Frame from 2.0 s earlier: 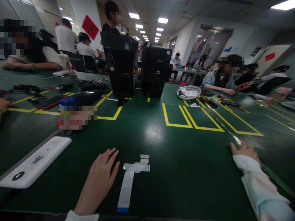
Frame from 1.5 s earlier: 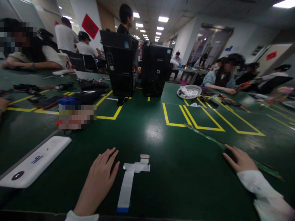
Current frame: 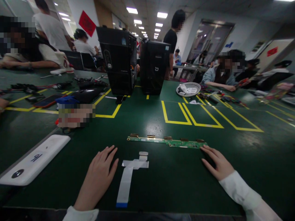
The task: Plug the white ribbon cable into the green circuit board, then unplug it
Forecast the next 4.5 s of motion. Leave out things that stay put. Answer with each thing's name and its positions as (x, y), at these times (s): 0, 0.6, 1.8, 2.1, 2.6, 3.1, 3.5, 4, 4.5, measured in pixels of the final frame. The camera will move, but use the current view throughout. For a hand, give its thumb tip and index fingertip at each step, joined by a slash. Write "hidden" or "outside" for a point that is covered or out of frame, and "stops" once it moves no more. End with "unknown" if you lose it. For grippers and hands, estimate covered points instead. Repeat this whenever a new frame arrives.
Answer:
long green circuit board: (167, 142) (156, 140) (137, 134) stops
white ribbon cable with blue tip: (128, 173) (128, 173) (128, 173) (128, 173) (133, 167) (141, 156) stops
left hand: (118, 160)/(117, 148) (118, 160)/(117, 148) (116, 160)/(116, 148) (124, 169)/(131, 157) (145, 172)/(152, 157) (154, 163)/(156, 148) stops
right hand: (204, 159)/(201, 147) (190, 149)/(186, 141) (159, 147)/(156, 138) (160, 148)/(157, 138) stops

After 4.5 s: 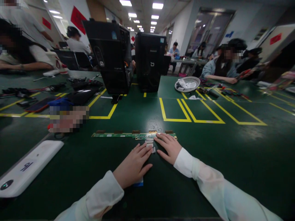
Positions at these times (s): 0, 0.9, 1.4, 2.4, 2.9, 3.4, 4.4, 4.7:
long green circuit board: (134, 135) (134, 135) (135, 134) (134, 135) (134, 135) (135, 135) (148, 138) (178, 143)
white ribbon cable with blue tip: (139, 158) (140, 157) (140, 157) (139, 157) (139, 157) (139, 157) (155, 160) (186, 168)
left hand: (151, 165)/(155, 150) (151, 163)/(156, 149) (154, 163)/(154, 148) (153, 162)/(155, 147) (149, 153)/(152, 144) (119, 165)/(122, 152) (114, 164)/(115, 151) (115, 164)/(114, 151)
right hand: (158, 150)/(154, 138) (157, 153)/(154, 138) (158, 152)/(154, 139) (158, 153)/(154, 139) (158, 152)/(154, 139) (158, 151)/(154, 139) (167, 156)/(161, 147) (202, 166)/(192, 155)

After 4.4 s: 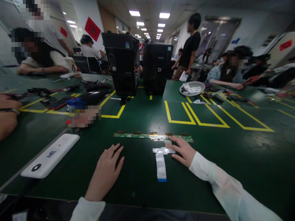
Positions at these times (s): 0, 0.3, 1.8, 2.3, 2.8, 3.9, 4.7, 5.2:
long green circuit board: (153, 137) (182, 144) hidden (246, 143) (246, 143) (246, 143) (248, 138) (240, 148)
white ribbon cable with blue tip: (160, 157) (190, 167) hidden hidden (228, 145) (128, 173) stops
left hand: (123, 158)/(123, 147) (124, 158)/(123, 147) (127, 161)/(129, 152) (125, 161)/(127, 154) (131, 165)/(131, 153) (131, 162)/(136, 157) stops
right hand: (172, 155)/(166, 146) (205, 166)/(196, 156) unknown

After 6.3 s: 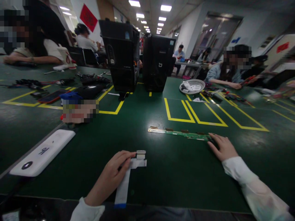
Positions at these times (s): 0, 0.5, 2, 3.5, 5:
long green circuit board: (187, 134) (146, 132) stops
white ribbon cable with blue tip: (127, 172) (127, 172) (129, 170) (146, 152) (146, 152)
left hand: (130, 160)/(136, 154) (129, 160)/(136, 155) (139, 172)/(147, 158) (163, 158)/(161, 143) (155, 150)/(157, 141)
right hand: (208, 142)/(209, 134) (165, 141)/(169, 131) (167, 145)/(162, 137) stops

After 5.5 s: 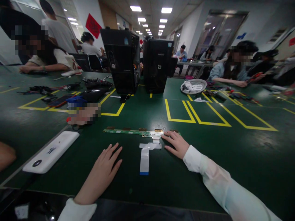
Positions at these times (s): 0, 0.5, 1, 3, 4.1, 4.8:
long green circuit board: (142, 133) (141, 132) (141, 133) (256, 143) (249, 137) (249, 137)
white ribbon cable with blue tip: (145, 153) (145, 153) (146, 153) (243, 142) hidden (147, 152)
left hand: (121, 161)/(122, 148) (119, 153)/(119, 143) stops
right hand: (165, 146)/(161, 137) (160, 150)/(154, 141) (158, 151)/(154, 141) (253, 152)/(260, 150) unknown

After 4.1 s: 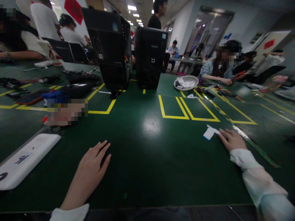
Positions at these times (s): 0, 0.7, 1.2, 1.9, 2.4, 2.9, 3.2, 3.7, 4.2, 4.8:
long green circuit board: (240, 133) (240, 133) (240, 133) (240, 133) (239, 130) (229, 133) (229, 138) (223, 138) (197, 131) (136, 133)
white ribbon cable with blue tip: hidden (142, 151) (129, 161) (126, 164) stops

